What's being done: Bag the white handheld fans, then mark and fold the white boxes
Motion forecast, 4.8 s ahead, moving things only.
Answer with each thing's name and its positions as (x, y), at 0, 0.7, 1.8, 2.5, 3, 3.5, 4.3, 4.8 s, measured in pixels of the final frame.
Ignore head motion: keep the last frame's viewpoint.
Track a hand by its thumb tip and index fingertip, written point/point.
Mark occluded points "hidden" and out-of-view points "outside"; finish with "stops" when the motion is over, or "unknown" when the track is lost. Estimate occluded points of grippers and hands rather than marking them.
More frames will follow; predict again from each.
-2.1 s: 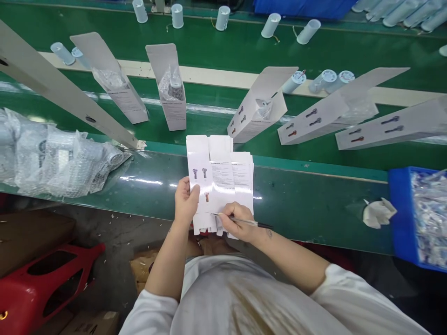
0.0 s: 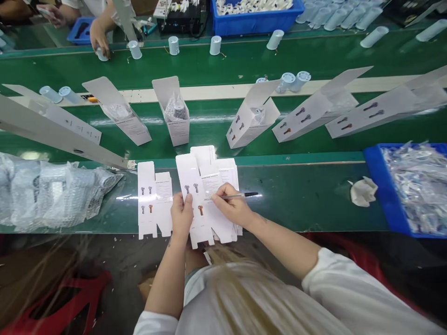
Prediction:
ballpoint pen: (232, 196) (231, 197) (247, 217) (235, 199) (216, 194) (222, 229) (242, 215) (223, 227)
flat white box: (203, 198) (198, 199) (190, 201) (152, 201) (152, 201) (152, 201) (152, 201) hidden
flat white box: hidden hidden (217, 194) (195, 198) (194, 198) (195, 197) (186, 199) (148, 203)
flat white box: hidden hidden hidden hidden hidden hidden (214, 193) (200, 203)
left hand: (189, 195)/(187, 195) (187, 195)/(188, 198) (172, 196)/(173, 197) (189, 197)/(181, 197) (181, 196)/(182, 199) (182, 194)/(182, 198) (170, 198)/(170, 198) (190, 199)/(183, 199)
right hand: (212, 195)/(218, 198) (213, 195)/(218, 197) (230, 207)/(225, 203) (217, 193)/(211, 187) (200, 193)/(205, 196) (207, 228)/(211, 230) (223, 209)/(219, 206) (219, 223)/(210, 220)

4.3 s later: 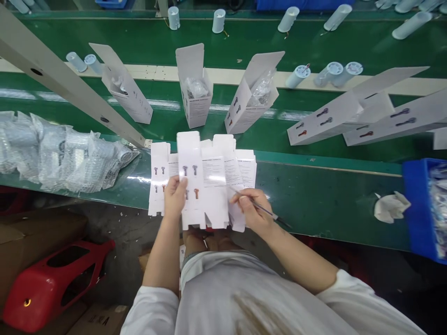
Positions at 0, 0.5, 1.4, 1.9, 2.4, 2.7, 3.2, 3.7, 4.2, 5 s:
ballpoint pen: (258, 206) (234, 216) (237, 188) (233, 218) (229, 216) (258, 213) (258, 203) (243, 208) (252, 186) (259, 188)
flat white box: (203, 182) (164, 180) (164, 180) (164, 180) (164, 180) (164, 180) hidden hidden hidden hidden
flat white box: (230, 181) (215, 188) (216, 185) (210, 183) (211, 183) (196, 184) (169, 179) stops
left hand: (185, 179)/(184, 180) (203, 184)/(195, 183) (200, 179)/(200, 183) (195, 176)/(196, 182) (196, 177)/(196, 183) (179, 177)/(181, 181) (153, 171)/(155, 177) (217, 186)/(208, 185) (214, 186)/(211, 190) (215, 186)/(212, 190)
right hand: (239, 198)/(234, 194) (230, 211)/(221, 206) (223, 182)/(228, 187) (216, 216)/(220, 218) (212, 214)/(215, 216) (239, 203)/(233, 197) (237, 201)/(232, 200) (240, 204)/(231, 200) (236, 179)/(240, 184) (243, 180)/(246, 185)

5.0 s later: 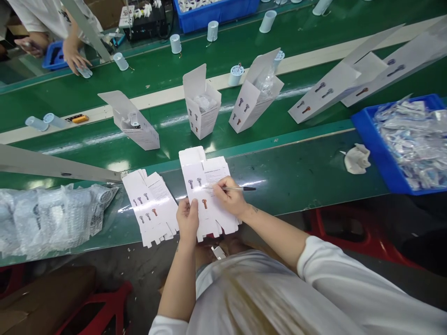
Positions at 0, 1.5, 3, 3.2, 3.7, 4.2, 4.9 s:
ballpoint pen: (232, 189) (221, 211) (218, 219) (216, 221) (224, 209) (224, 195) (233, 197)
flat white box: (207, 193) (149, 206) (149, 206) (149, 206) hidden hidden hidden
flat white box: hidden (204, 194) (195, 194) (195, 194) (151, 208) stops
left hand: (195, 200)/(195, 204) (184, 199)/(180, 200) (184, 196)/(182, 201) (185, 196)/(183, 202) (141, 210)/(136, 211) (193, 200)/(190, 205) (188, 198)/(188, 202)
right hand: (215, 186)/(220, 190) (214, 207)/(207, 206) (203, 221)/(208, 222) (201, 222)/(206, 223) (216, 203)/(211, 203) (210, 195)/(209, 194) (214, 196)/(217, 195)

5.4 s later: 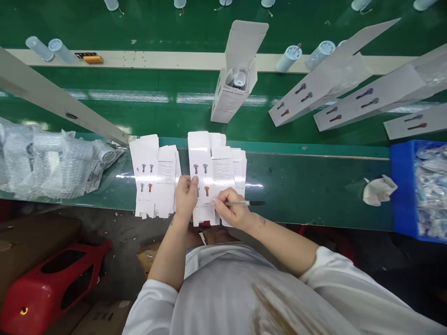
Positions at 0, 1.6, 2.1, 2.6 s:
ballpoint pen: (236, 203) hidden (239, 181) (239, 183)
flat white box: (211, 179) (198, 179) (148, 179) (148, 179)
left hand: (196, 177)/(193, 183) (178, 178)/(176, 180) (192, 181)/(187, 181) (204, 184)/(200, 186)

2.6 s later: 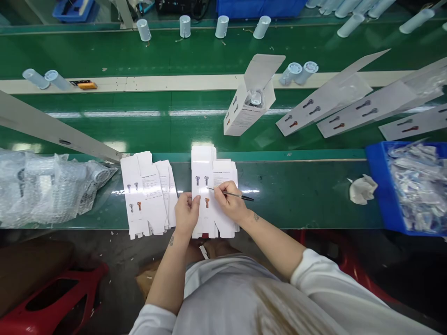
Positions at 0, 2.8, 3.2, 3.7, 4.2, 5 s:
ballpoint pen: (231, 194) hidden (238, 198) (235, 185) (246, 197) (232, 209)
flat white box: (213, 192) (235, 192) (216, 185) (216, 185) (212, 186) (207, 185)
left hand: (198, 197)/(195, 199) (210, 186)/(207, 188) (197, 185)/(193, 193) (201, 185)/(196, 195) (196, 185)/(193, 193) (194, 183)/(190, 193)
right hand: (216, 189)/(220, 193) (442, 184)/(390, 189) (222, 196)/(225, 199) (218, 180)/(223, 184) (225, 192)/(228, 196) (215, 208)/(217, 209)

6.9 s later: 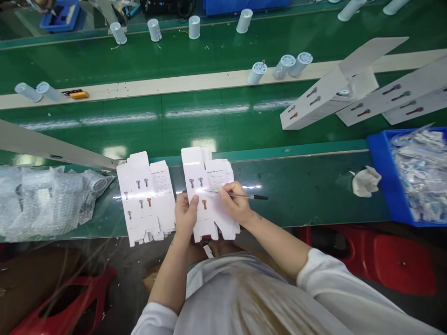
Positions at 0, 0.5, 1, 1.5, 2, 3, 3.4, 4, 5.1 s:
ballpoint pen: (239, 195) (223, 219) (244, 203) (235, 197) (234, 196) (226, 217) (236, 210) (234, 207) (231, 194)
flat white box: (207, 195) (206, 191) (164, 194) (148, 198) (148, 198) (148, 198) (148, 198) hidden hidden
flat white box: hidden hidden (213, 195) (213, 194) (213, 194) (211, 190) (209, 190) (148, 197) (148, 197)
left hand: (196, 195)/(192, 198) (192, 192)/(189, 198) (152, 199)/(148, 201) (202, 197)/(195, 196) (203, 199)/(195, 199) (197, 190)/(190, 195) (196, 190)/(189, 195) (177, 200)/(168, 197) (203, 200)/(194, 198)
right hand: (220, 192)/(223, 195) (208, 219)/(211, 220) (228, 198)/(226, 196) (221, 194)/(219, 191) (219, 190)/(223, 193) (209, 217)/(214, 219) (220, 209)/(222, 212) (222, 199)/(218, 197) (215, 190)/(220, 192)

